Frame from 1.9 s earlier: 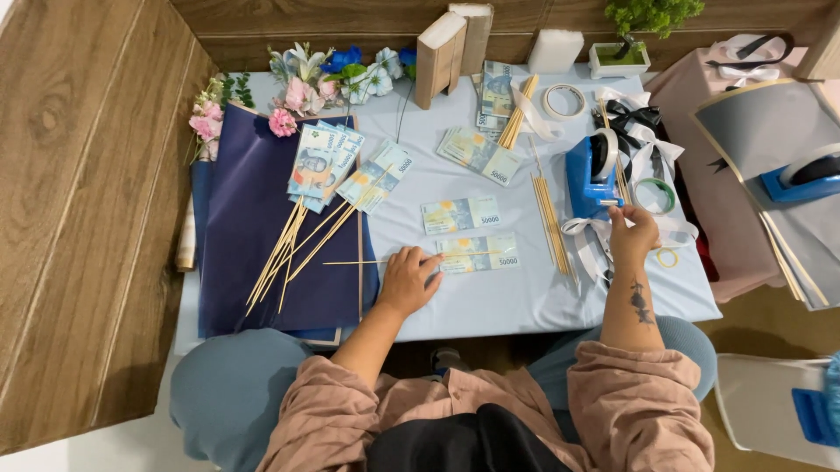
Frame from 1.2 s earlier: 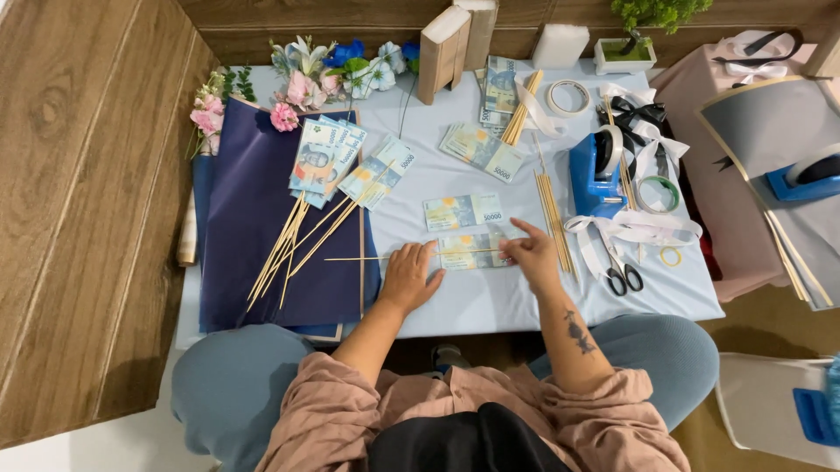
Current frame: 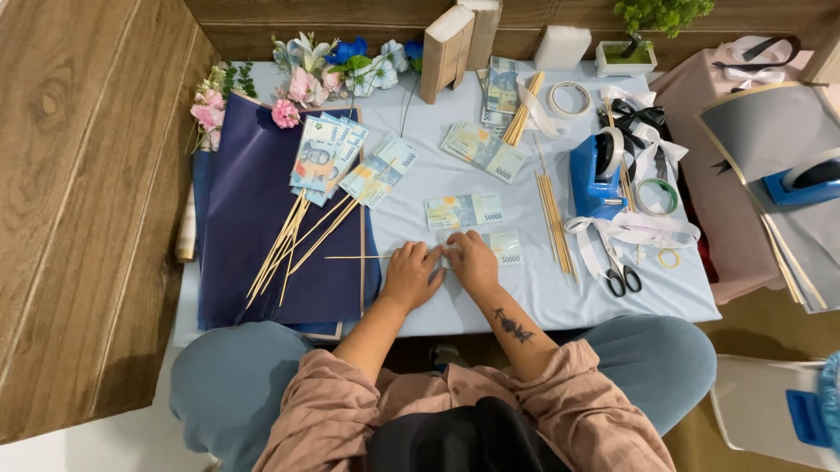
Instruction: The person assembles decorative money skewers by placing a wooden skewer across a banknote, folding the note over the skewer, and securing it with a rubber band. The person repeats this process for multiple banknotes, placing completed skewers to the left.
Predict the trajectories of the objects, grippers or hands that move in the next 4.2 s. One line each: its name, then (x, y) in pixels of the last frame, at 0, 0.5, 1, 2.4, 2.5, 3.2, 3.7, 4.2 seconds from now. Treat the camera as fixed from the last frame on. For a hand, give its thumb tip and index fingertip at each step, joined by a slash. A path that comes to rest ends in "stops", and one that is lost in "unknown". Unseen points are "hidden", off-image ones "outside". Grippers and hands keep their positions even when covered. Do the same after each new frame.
blue banknote: (483, 249) (477, 252) (476, 247) (479, 251) (476, 250) (378, 172) stops
wooden skewer: (416, 254) (416, 255) (415, 251) (416, 252) (414, 253) (338, 219) stops
blue banknote: (463, 210) (463, 210) (463, 210) (463, 210) (463, 210) (463, 210) (466, 220) (479, 241)
left hand: (441, 271)/(441, 251) (442, 271)/(436, 241) (422, 251)/(420, 253) (421, 260)/(426, 249) (412, 257)/(413, 254) (338, 219)/(331, 205) (411, 251)/(420, 237) (441, 281)/(448, 261)
right hand: (450, 253)/(451, 245) (481, 255)/(485, 243) (505, 251)/(509, 243) (539, 249)/(530, 241) (538, 249)/(529, 242) (535, 251)/(526, 243) (493, 250)/(480, 232) (565, 241)/(564, 237)

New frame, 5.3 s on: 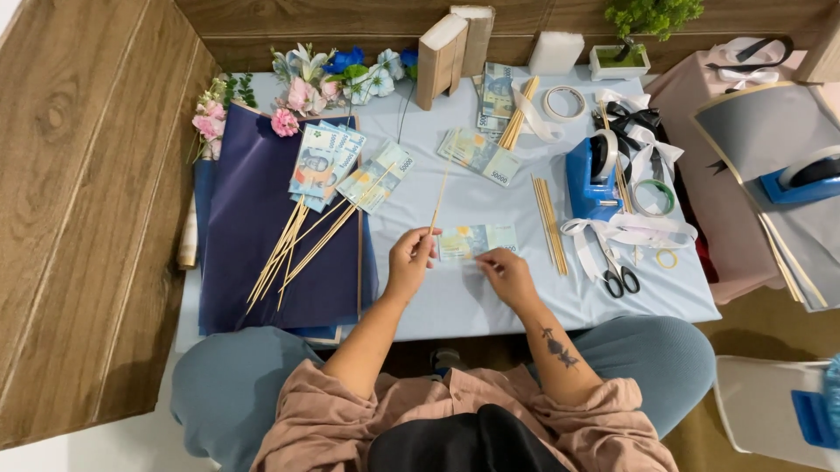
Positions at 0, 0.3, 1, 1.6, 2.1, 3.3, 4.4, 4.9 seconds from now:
wooden skewer: (430, 236) (414, 242) stops
left hand: (429, 237)/(438, 231) (412, 245)/(416, 240) (414, 241)/(417, 243) (425, 252)/(434, 246) (421, 254)/(433, 245) (440, 264)/(441, 243) stops
right hand: (478, 264)/(478, 257) (507, 258)/(502, 246) (506, 261)/(502, 240) (505, 257)/(498, 244) (505, 258)/(498, 241) (510, 257)/(498, 245) (622, 191)/(627, 202) (613, 207)/(619, 213)

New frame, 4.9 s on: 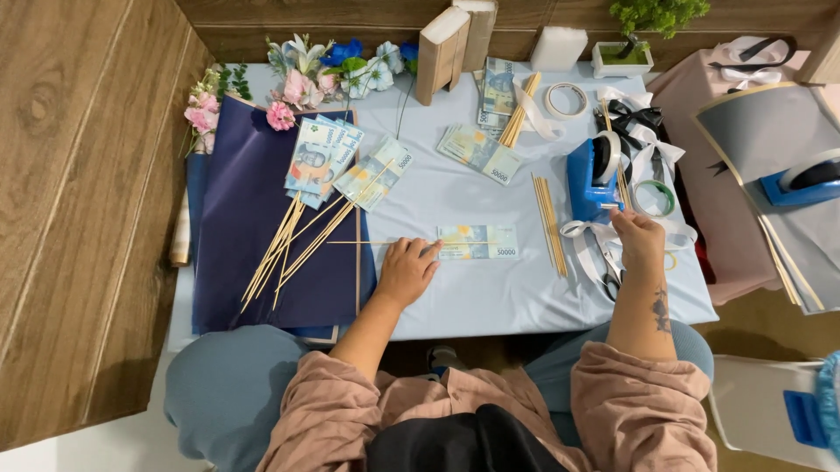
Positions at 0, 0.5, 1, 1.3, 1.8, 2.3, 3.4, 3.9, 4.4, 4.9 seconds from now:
right hand: (613, 209)/(619, 215) (611, 210)/(619, 215) (550, 226)/(552, 224) (504, 244)/(517, 228) (498, 242)/(510, 232) (494, 242)/(507, 238) (595, 196)/(593, 190) (618, 189)/(621, 201) (612, 208)/(612, 216) (609, 212)/(613, 219)

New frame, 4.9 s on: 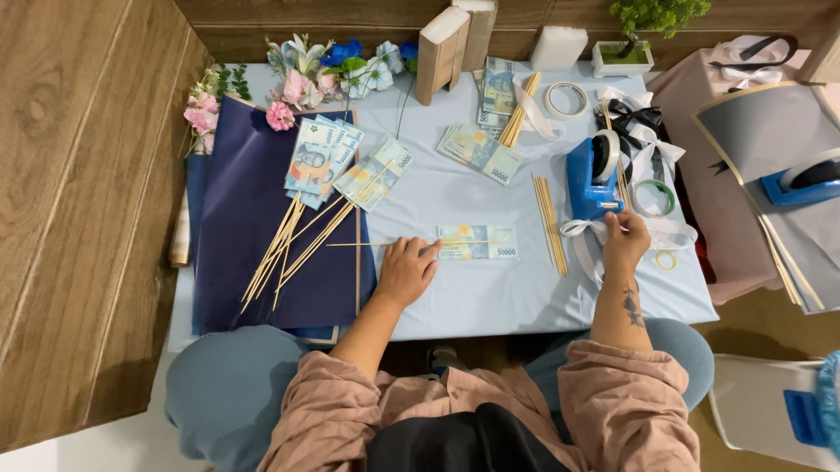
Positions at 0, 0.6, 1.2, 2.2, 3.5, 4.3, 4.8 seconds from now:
blue banknote: (476, 241) (476, 241) (476, 241) (476, 241) (479, 255) (483, 256) (468, 220)
wooden skewer: (416, 244) (418, 244) (417, 244) (417, 245) (417, 264) (420, 264) (415, 240)
left hand: (436, 263)/(441, 247) (435, 264)/(441, 246) (436, 265)/(431, 236) (437, 265)/(438, 243) (428, 260)/(436, 239) (435, 273)/(443, 244) (414, 244)/(413, 242)
right hand: (610, 212)/(613, 218) (555, 226)/(577, 199) (447, 243)/(458, 235) (447, 247)/(450, 240) (521, 250)/(530, 228) (528, 243)/(526, 247) (529, 244)/(527, 247)

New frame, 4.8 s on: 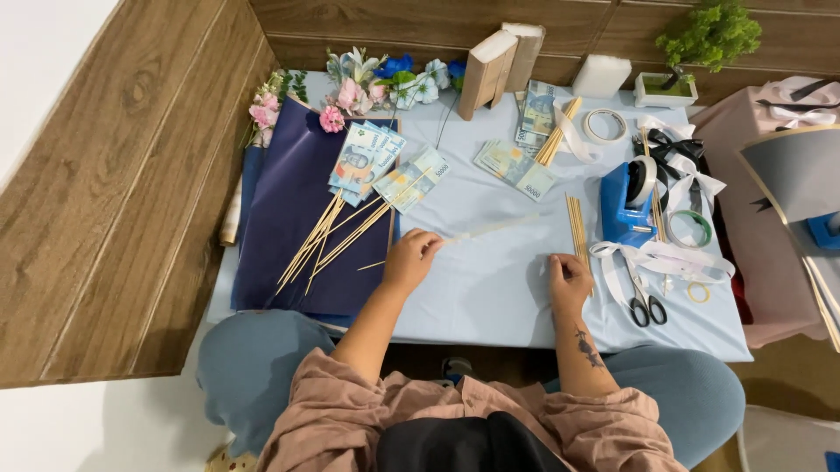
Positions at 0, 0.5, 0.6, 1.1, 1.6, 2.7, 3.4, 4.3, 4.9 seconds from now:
blue banknote: (496, 227) (415, 179) (414, 178) stops
wooden skewer: (444, 241) (371, 219) (371, 219) (367, 221) stops
blue banknote: hidden hidden hidden hidden hidden hidden (516, 173) (500, 208) (498, 225)
left hand: (442, 245)/(441, 243) (376, 221)/(367, 202) (378, 226)/(371, 202) (377, 224)/(365, 203) (438, 253)/(441, 237) (435, 254)/(439, 237) (443, 258)/(442, 235) stops
right hand: (554, 257)/(552, 260) (553, 258)/(549, 261) (552, 257)/(550, 261) (553, 258)/(549, 262) (541, 249)/(546, 242) (522, 207)/(526, 187) (529, 220)/(525, 214) (535, 217)/(525, 213) (525, 199)/(527, 193)

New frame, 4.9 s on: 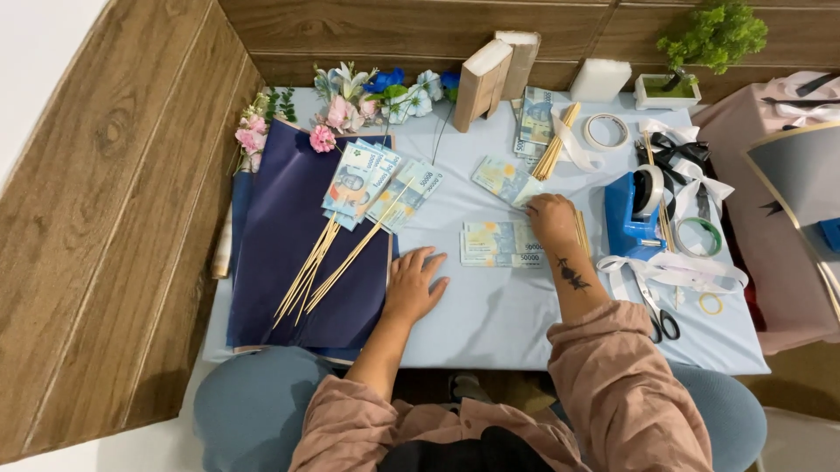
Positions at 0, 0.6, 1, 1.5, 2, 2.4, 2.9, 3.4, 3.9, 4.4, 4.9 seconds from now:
blue banknote: (501, 256) (501, 256) (498, 253) (508, 234) hidden hidden hidden hidden hidden hidden hidden
blue banknote: (511, 182) (505, 229) (501, 241) (508, 229) (520, 224) (520, 224) (520, 224) (520, 224) (520, 224) (520, 230) (520, 247)
wooden skewer: hidden hidden hidden hidden hidden hidden hidden (476, 290) (435, 268) stops
left hand: (446, 279)/(444, 257) (447, 279)/(445, 256) (447, 281)/(445, 257) (447, 281)/(445, 258) (447, 280)/(446, 259) (444, 287)/(435, 269) (423, 289)/(430, 267) (477, 296)/(474, 284) (435, 272)/(439, 263) (434, 276)/(436, 271) (432, 274)/(433, 270)
right hand: (529, 210)/(530, 204) (542, 234)/(532, 230) (503, 270)/(493, 228) (511, 253)/(506, 220) (550, 259)/(548, 242) (590, 283)/(596, 275) (613, 281)/(613, 278) (477, 320)/(477, 313) (540, 245)/(534, 233) (532, 256)/(530, 246) (544, 260)/(536, 257)

